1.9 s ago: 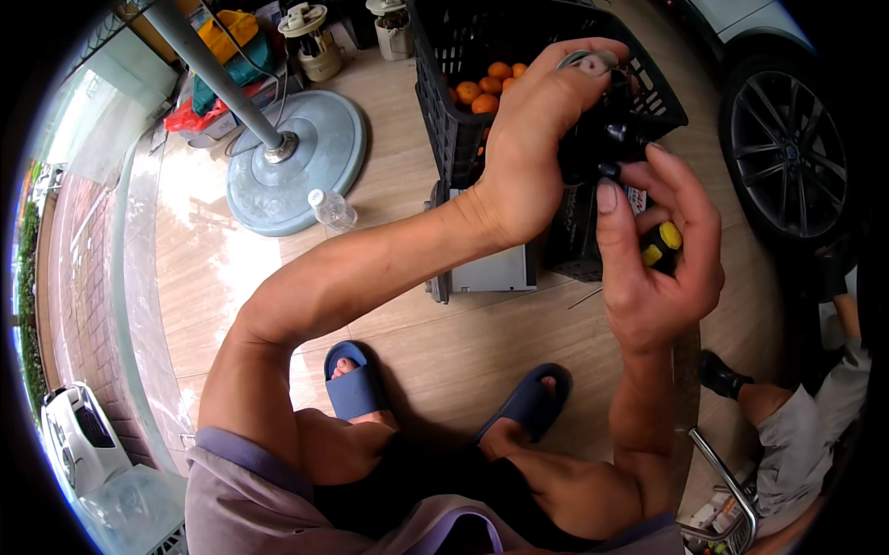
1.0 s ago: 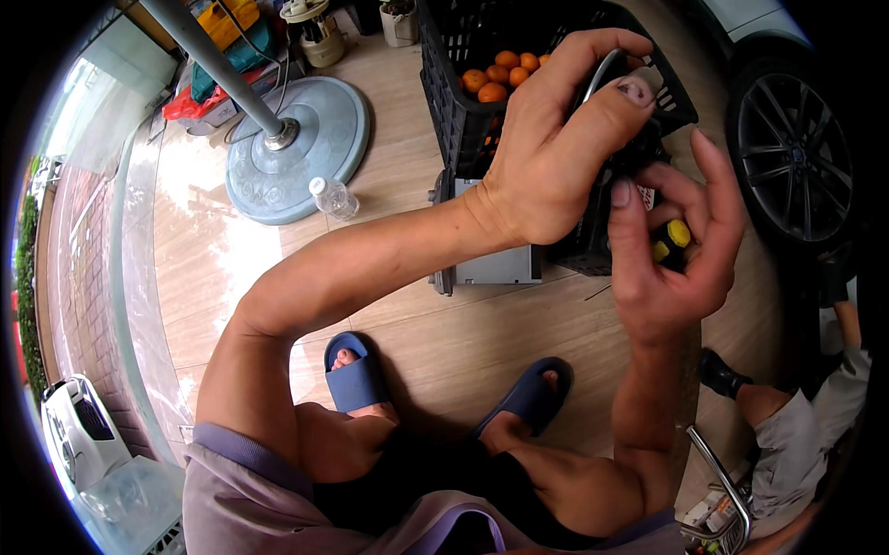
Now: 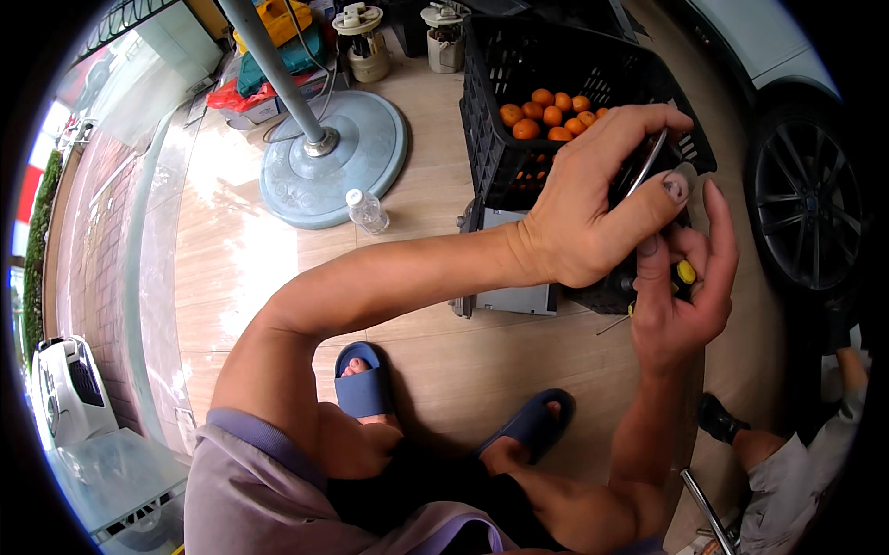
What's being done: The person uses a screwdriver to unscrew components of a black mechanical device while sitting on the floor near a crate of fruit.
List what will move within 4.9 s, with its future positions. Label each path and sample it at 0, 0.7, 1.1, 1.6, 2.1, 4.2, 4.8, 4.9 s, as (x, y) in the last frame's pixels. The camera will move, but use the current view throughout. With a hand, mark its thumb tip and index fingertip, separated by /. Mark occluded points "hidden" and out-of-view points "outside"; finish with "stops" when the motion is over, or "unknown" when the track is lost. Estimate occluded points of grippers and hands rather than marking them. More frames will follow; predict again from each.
yellow and black screwdriver: (679, 277) (671, 274) (666, 278) (670, 283) (669, 280) stops
left hand: (672, 191)/(675, 122) (661, 183)/(663, 122) (660, 171)/(665, 118) (645, 131)/(666, 114) (649, 136)/(663, 118) (654, 138)/(657, 130) (647, 133)/(662, 129) (642, 130)/(662, 131)
right hand: (645, 240)/(708, 187) (646, 235)/(698, 178) (637, 239)/(700, 182) (632, 239)/(700, 181) (629, 234)/(697, 179) (625, 233)/(688, 182) stops

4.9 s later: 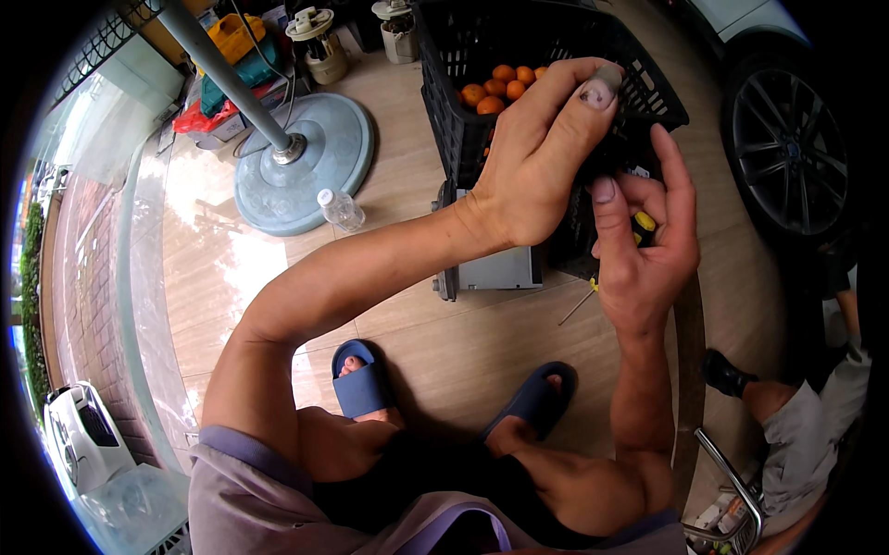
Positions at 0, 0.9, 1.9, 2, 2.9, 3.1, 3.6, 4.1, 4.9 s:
round black mechanical device: (607, 150) (587, 139) (600, 145) (600, 145) (592, 142) (566, 139) (559, 136) (552, 133) (566, 143)
yellow and black screwdriver: (639, 230) (628, 227) (625, 224) (624, 223) (614, 218) (605, 219) (602, 217) stops
left hand: (584, 79)/(613, 80) (576, 80)/(593, 74) (596, 100)/(600, 79) (600, 104)/(601, 79) (571, 95)/(590, 75) (544, 90)/(569, 74) unknown
right hand: (594, 190)/(651, 132) (584, 190)/(645, 127) (583, 187)/(644, 126) (582, 186)/(638, 128) (569, 189)/(633, 126) (559, 191)/(623, 126) (558, 189)/(616, 126) (545, 188)/(601, 131) (554, 182)/(601, 132)

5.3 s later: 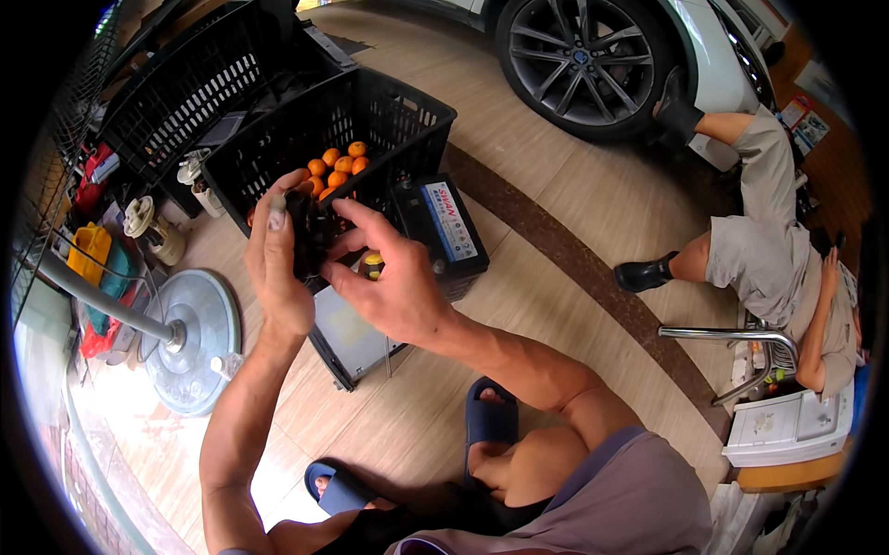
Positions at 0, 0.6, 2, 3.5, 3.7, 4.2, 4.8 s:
round black mechanical device: (308, 233) (308, 236) (322, 235) (357, 245) (342, 252) (336, 245) (317, 241)
yellow and black screwdriver: (372, 266) (377, 264) (455, 238) (430, 226) (365, 246) (386, 248) (400, 233)
left hand: (268, 212)/(296, 177) (269, 210)/(294, 180) (278, 195)/(340, 187) (318, 197)/(376, 197) (309, 204)/(355, 209) (294, 204)/(346, 202) (258, 190)/(324, 201)
right hand: (327, 271)/(341, 201) (332, 268)/(342, 200) (483, 127)/(476, 80) (538, 166)/(537, 65) (355, 232)/(402, 90) (383, 245)/(392, 129) (410, 241)/(435, 109)

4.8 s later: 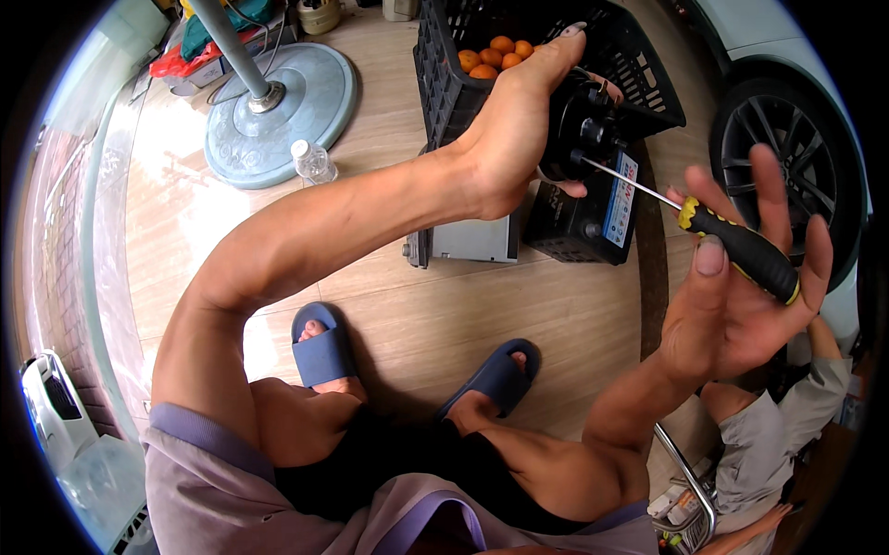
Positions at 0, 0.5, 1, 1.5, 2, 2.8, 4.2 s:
round black mechanical device: (579, 129) (574, 126) (578, 124) (574, 118) (579, 110) (555, 107) (567, 127)
yellow and black screwdriver: (714, 230) (712, 221) (712, 229) (709, 214) (713, 212) (721, 233) (695, 233)
left hand: (569, 30)/(613, 104) (567, 26)/(609, 99) (571, 23)/(613, 88) (559, 21)/(605, 87) (553, 14)/(609, 75) (541, 13)/(609, 75) (569, 40)/(616, 108)
right hand: (726, 252)/(816, 202) (696, 211)/(780, 194) (722, 224)/(784, 198) (720, 218)/(758, 199) (720, 215)/(774, 194) (759, 248)/(809, 227) (700, 239)/(766, 192)

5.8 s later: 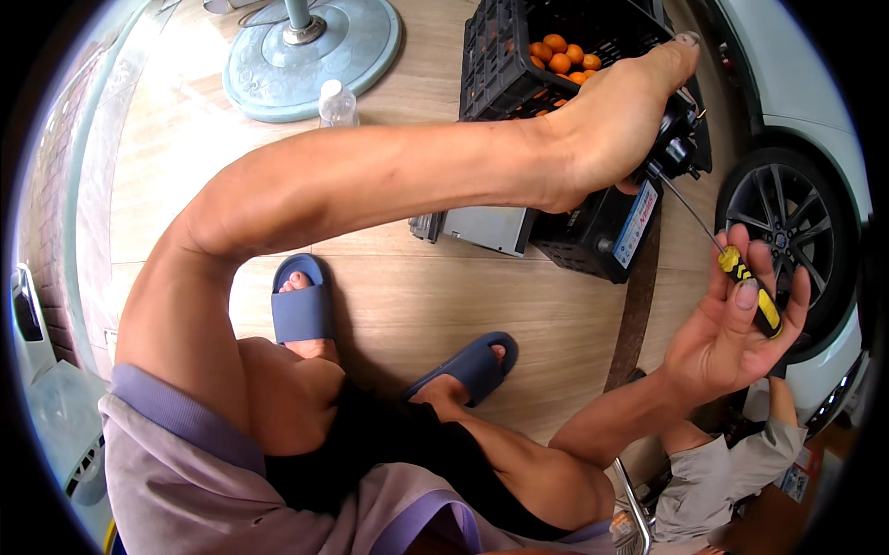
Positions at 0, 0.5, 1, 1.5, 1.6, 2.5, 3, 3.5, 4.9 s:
round black mechanical device: (667, 139) (670, 128) (662, 145) (643, 134) (642, 132) (632, 125) (581, 144) (499, 162) (494, 162)
yellow and black screwdriver: (738, 273) (736, 271) (739, 270) (727, 254) (724, 255) (709, 256) (735, 260) (640, 225) (384, 328)
left hand: (681, 40)/(699, 116) (684, 38)/(688, 107) (684, 60)/(683, 120) (655, 48)/(658, 97) (655, 52)/(660, 101) (646, 50)/(663, 101) (621, 110)/(610, 139) (535, 153)/(523, 151) (439, 120)/(426, 111)
right hand: (750, 292)/(799, 270) (760, 293)/(797, 269) (757, 276)/(783, 270) (743, 279)/(782, 260) (725, 273)/(768, 257) (712, 258)/(752, 268) (747, 264)/(774, 257) (654, 216)/(674, 199) (385, 342)/(382, 320)

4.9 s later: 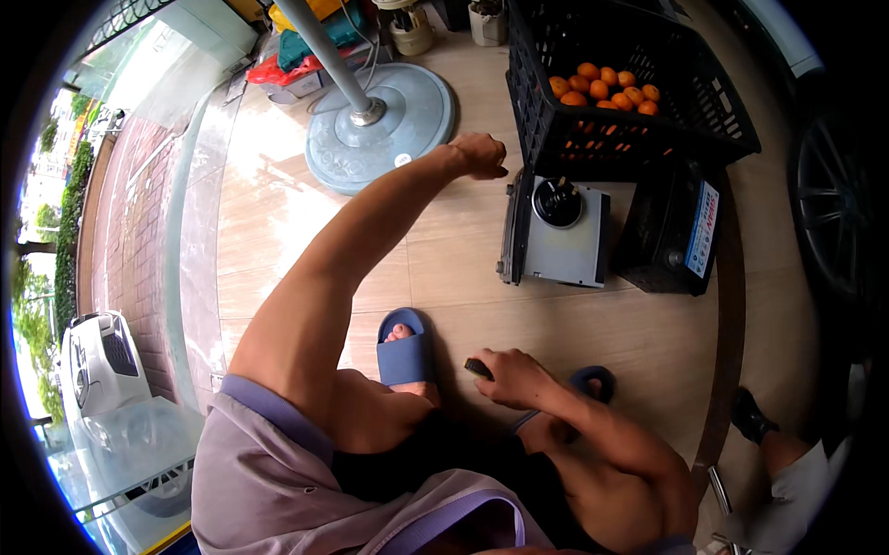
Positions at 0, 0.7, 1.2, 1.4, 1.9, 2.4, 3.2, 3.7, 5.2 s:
yellow and black screwdriver: (479, 368) (536, 303) (668, 254) (586, 275) (598, 251) (564, 283) (574, 278) (584, 261) (599, 247)
left hand: (505, 173)/(492, 167) (501, 193)/(493, 185) (492, 192)/(484, 184) (486, 190)/(479, 182) (483, 191)/(478, 183) (483, 190)/(475, 182) stops
right hand: (480, 380)/(478, 361) (540, 308)/(533, 310) (622, 273)/(624, 252) (575, 290)/(552, 306) (588, 279)/(564, 298) (553, 306)/(541, 328) (561, 299)/(551, 323) (583, 288)/(562, 307) (603, 268)/(580, 286)

